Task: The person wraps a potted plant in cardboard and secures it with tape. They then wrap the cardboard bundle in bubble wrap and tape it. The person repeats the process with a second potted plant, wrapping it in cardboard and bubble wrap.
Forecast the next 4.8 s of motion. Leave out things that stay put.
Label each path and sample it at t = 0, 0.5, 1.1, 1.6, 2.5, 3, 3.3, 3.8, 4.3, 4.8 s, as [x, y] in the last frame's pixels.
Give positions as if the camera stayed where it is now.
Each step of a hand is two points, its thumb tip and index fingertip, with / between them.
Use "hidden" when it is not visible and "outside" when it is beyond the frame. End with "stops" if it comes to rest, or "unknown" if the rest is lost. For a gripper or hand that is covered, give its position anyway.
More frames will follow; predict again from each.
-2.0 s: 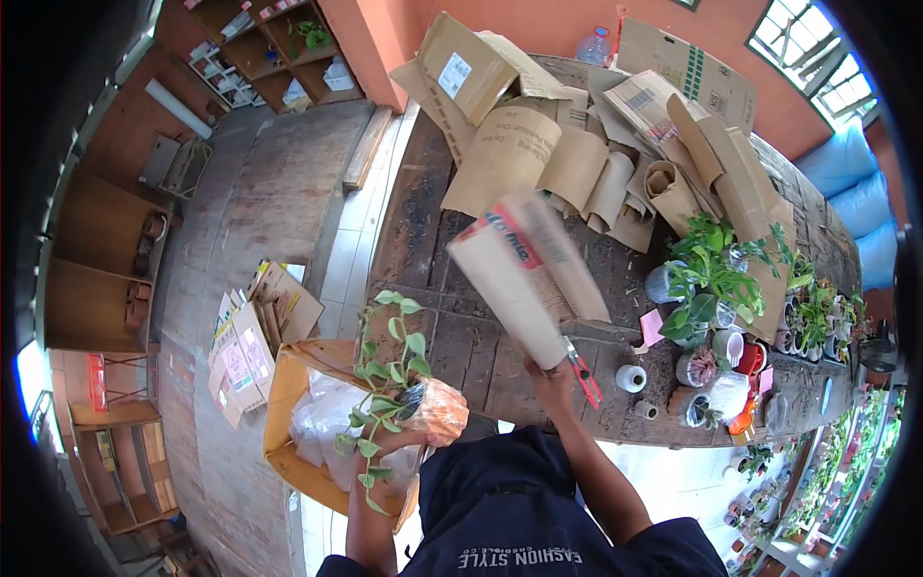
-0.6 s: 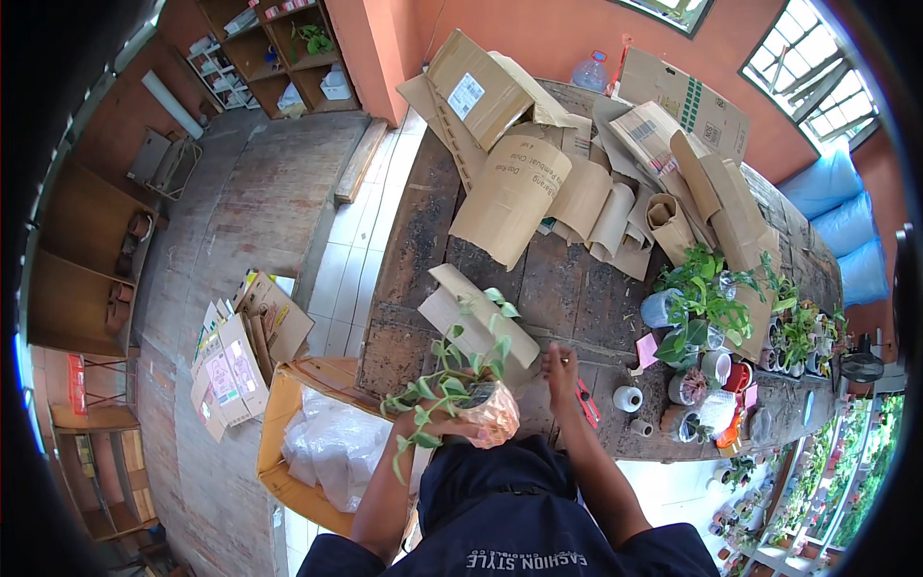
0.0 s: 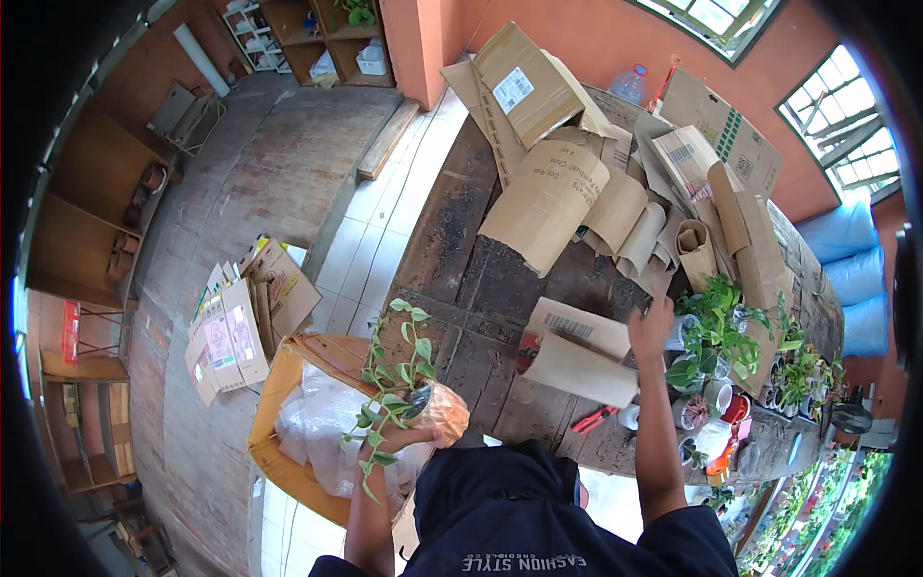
trailing plant in orange wrapped pot: [418, 402] [416, 405] [447, 362] [459, 348] [432, 323] [455, 336] [468, 353] [477, 353] [479, 346] [471, 354]
curved brown cardboard sheet: [545, 203] [511, 212] [489, 310] [489, 322] [471, 326] [480, 329] [484, 325] [480, 325] [482, 324] [497, 325]
left hand: [440, 435]/[424, 392] [439, 439]/[417, 386] [461, 390]/[449, 354] [475, 369]/[449, 352] [463, 379]/[444, 368] [467, 376]/[445, 366] [456, 357]/[429, 340] [464, 331]/[447, 307] [479, 330]/[462, 322] [467, 324]/[447, 332]
right hand: [634, 310]/[652, 287] [563, 258]/[566, 245] [492, 377]/[492, 369] [512, 379]/[511, 379] [473, 403]/[492, 364] [480, 394]/[506, 360] [521, 378]/[524, 364] [512, 380]/[528, 354] [508, 383]/[524, 352] [498, 399]/[510, 376]

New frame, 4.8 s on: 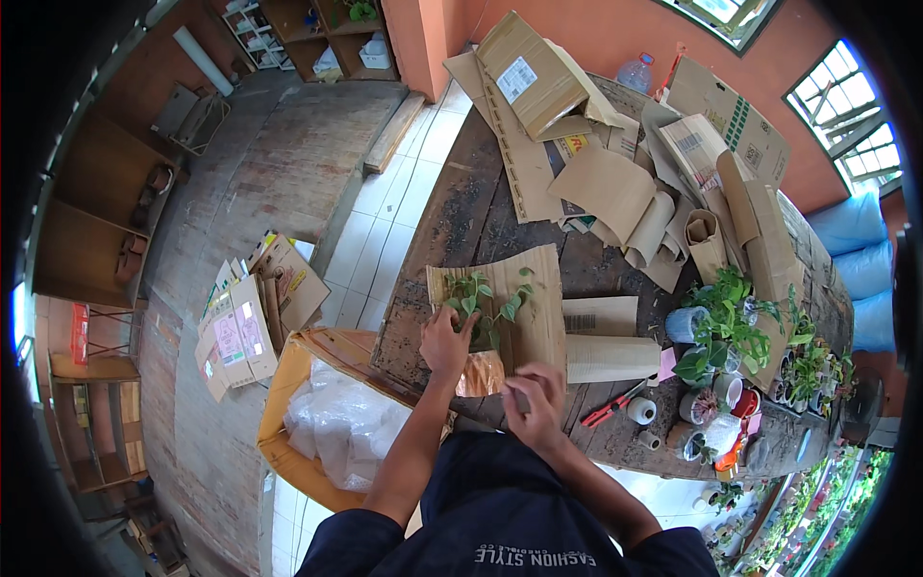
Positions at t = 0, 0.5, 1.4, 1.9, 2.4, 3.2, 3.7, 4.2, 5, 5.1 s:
trailing plant in orange wrapped pot: [480, 346] [481, 332] [489, 332] [488, 328] [488, 338] [492, 345] [489, 350] [485, 344] [479, 335] [478, 336]
left hand: [476, 316]/[455, 324] [475, 322]/[463, 311] [485, 342]/[456, 318] [493, 340]/[447, 307] [504, 379]/[449, 327] [496, 378]/[458, 343] [496, 375]/[457, 342] [483, 367]/[461, 341] [488, 374]/[447, 336] [486, 373]/[446, 336]
right hand: [507, 393]/[519, 370] [490, 326]/[488, 313] [485, 318]/[482, 326] [479, 316]/[484, 329] [494, 348]/[509, 334] [489, 393]/[512, 361] [529, 393]/[541, 375] [490, 408]/[495, 371] [550, 419]/[552, 407] [554, 425]/[554, 415]

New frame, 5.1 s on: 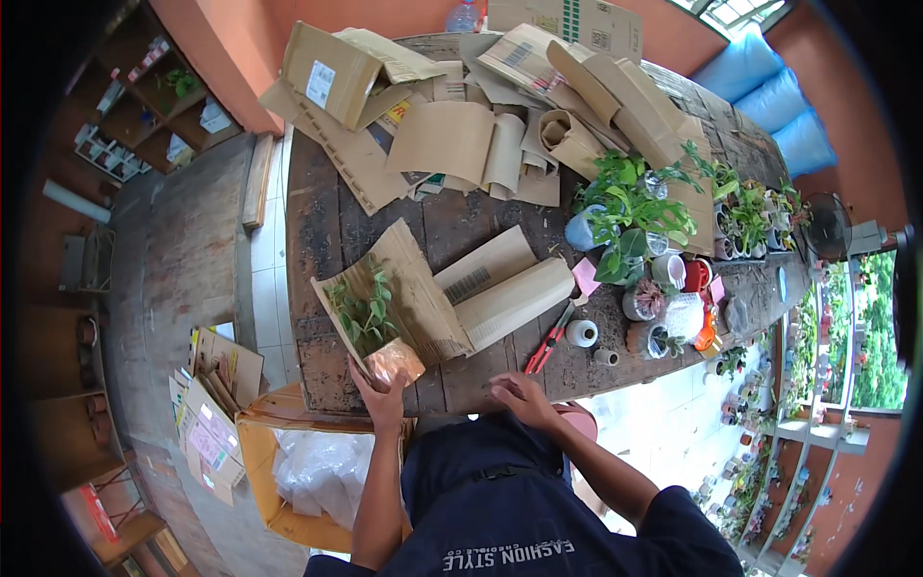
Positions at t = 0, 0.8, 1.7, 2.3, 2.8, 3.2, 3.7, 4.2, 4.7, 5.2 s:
trailing plant in orange wrapped pot: [381, 340] [372, 342] [367, 338] [381, 317] [383, 312] [383, 320] [385, 322] [384, 335] stops
curved brown cardboard sheet: [397, 301] [372, 309] [371, 308] [400, 293] [393, 290] [393, 295] [393, 295] [397, 300] [404, 294] [410, 295]
blue and orange tape dispenser: [705, 333] [705, 333] [738, 321] [379, 380] [373, 381] [403, 358] [404, 358] [462, 329] [442, 337] [431, 345]
left hand: [405, 371]/[355, 354] [381, 371]/[341, 375] [380, 368]/[346, 380] [408, 364]/[371, 382] [422, 356]/[381, 379] [423, 360]/[384, 373] [416, 363]/[380, 371] [411, 366]/[377, 365] [409, 360]/[378, 357] [409, 351]/[374, 356]
right hand: [496, 389]/[494, 378] [704, 379]/[685, 376] [737, 342]/[743, 329] [412, 393]/[377, 377] [381, 394]/[358, 378] [437, 363]/[404, 346] [442, 361]/[401, 344] [502, 330]/[465, 315] [482, 344]/[444, 331] [455, 362]/[439, 345]

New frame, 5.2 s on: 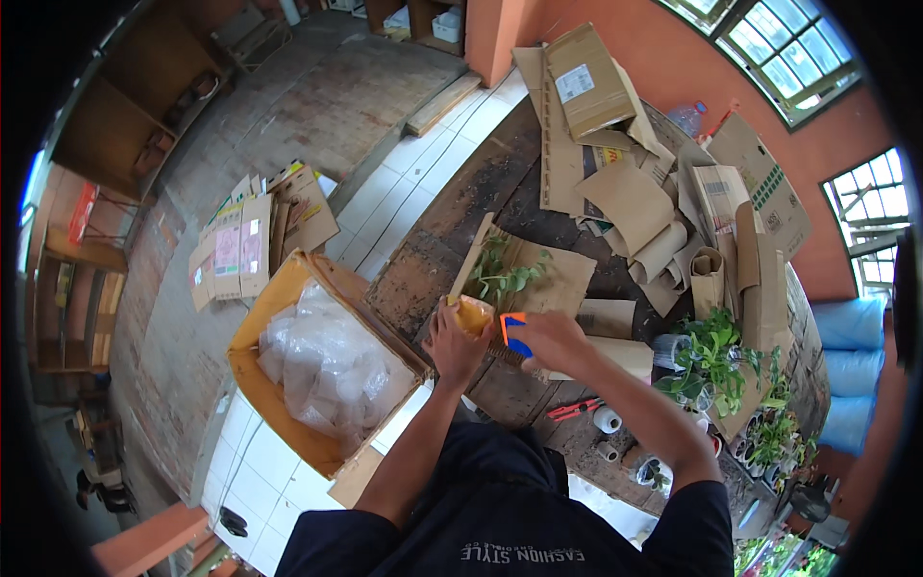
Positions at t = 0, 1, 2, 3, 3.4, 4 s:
trailing plant in orange wrapped pot: [483, 296] [481, 298] [475, 274] [468, 301] stops
curved brown cardboard sheet: [525, 287] [516, 288] [504, 279] [495, 277] [490, 274] [478, 275]
blue and orange tape dispenser: [518, 335] [543, 397] [531, 386] stops
left hand: [487, 325]/[457, 306] [493, 327]/[445, 286] [498, 294]/[499, 283] [470, 263]/[491, 232] [468, 240]/[440, 215] [471, 260]/[460, 247]
right hand: [522, 362]/[522, 340] [496, 389]/[505, 376] [540, 328]/[550, 313] [513, 329]/[531, 309] [506, 329]/[526, 305] [475, 328]/[497, 286]

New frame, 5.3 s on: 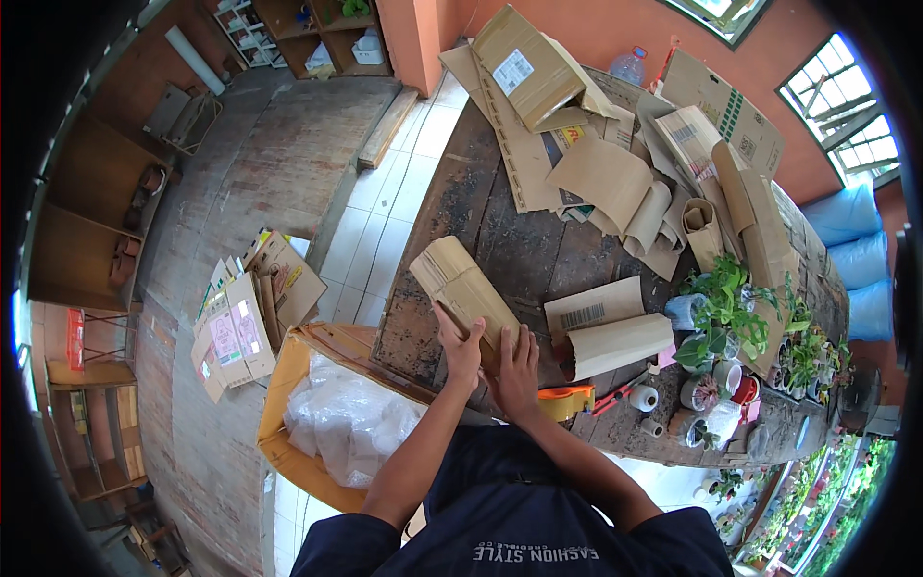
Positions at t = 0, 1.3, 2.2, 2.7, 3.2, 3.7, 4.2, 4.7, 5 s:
curved brown cardboard sheet: [466, 301] [463, 337] stops
blue and orange tape dispenser: [565, 402] [565, 402] [557, 414] [502, 336] [509, 343] [521, 361] [534, 401] [535, 386] [528, 376]
left hand: [478, 321]/[438, 304] [507, 347]/[493, 326] [510, 349]/[496, 328] [504, 351]/[495, 335] [507, 348]/[490, 334] [503, 349]/[497, 323] [493, 346]/[504, 307] [491, 361]/[507, 297] [486, 367]/[499, 300]
right hand: [489, 372]/[508, 328] [559, 354]/[559, 342] [550, 433]/[558, 416] [515, 346]/[526, 322] [518, 360]/[534, 335] [521, 393]/[544, 364] [529, 428]/[550, 401] [528, 414]/[542, 376] [515, 400]/[525, 358]

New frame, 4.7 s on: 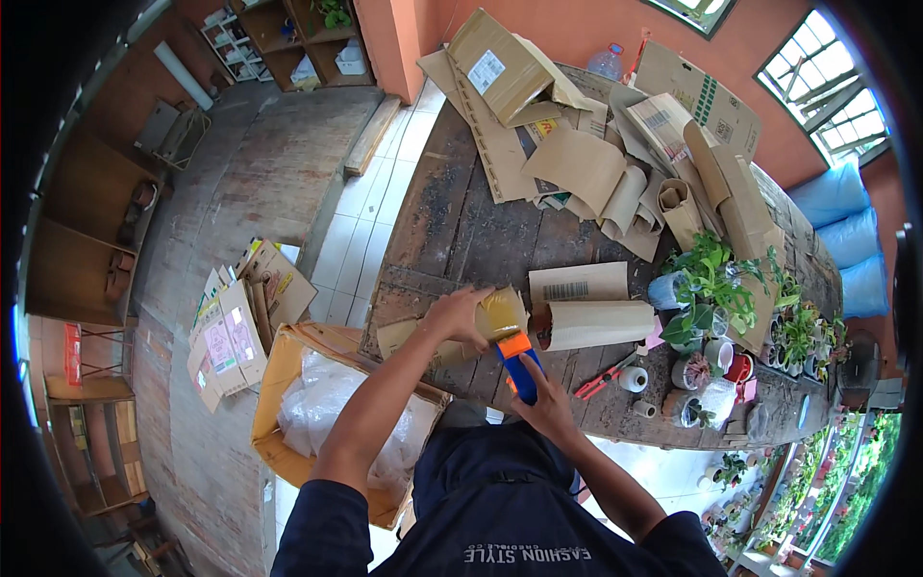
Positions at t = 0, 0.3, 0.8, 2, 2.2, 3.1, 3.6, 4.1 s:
curved brown cardboard sheet: [451, 326] [448, 326] [444, 316] [426, 294] [439, 332] [445, 338] [454, 359] [455, 371]
blue and orange tape dispenser: [519, 366] [510, 355] [519, 391] [509, 345] [507, 352] [573, 361] [558, 348] [549, 351]
left hand: [477, 348]/[490, 285] [473, 355]/[482, 288] [479, 339]/[471, 285] [457, 306]/[445, 247] [464, 329]/[462, 282] [490, 328]/[470, 288] [461, 299]/[469, 305] [434, 326]/[458, 327]
right hand: [517, 399]/[528, 359] [501, 384]/[508, 342] [514, 415]/[521, 372] [510, 370]/[507, 330] [513, 380]/[510, 341] [536, 357]/[538, 356] [514, 339]/[515, 320] [473, 368]/[471, 316]

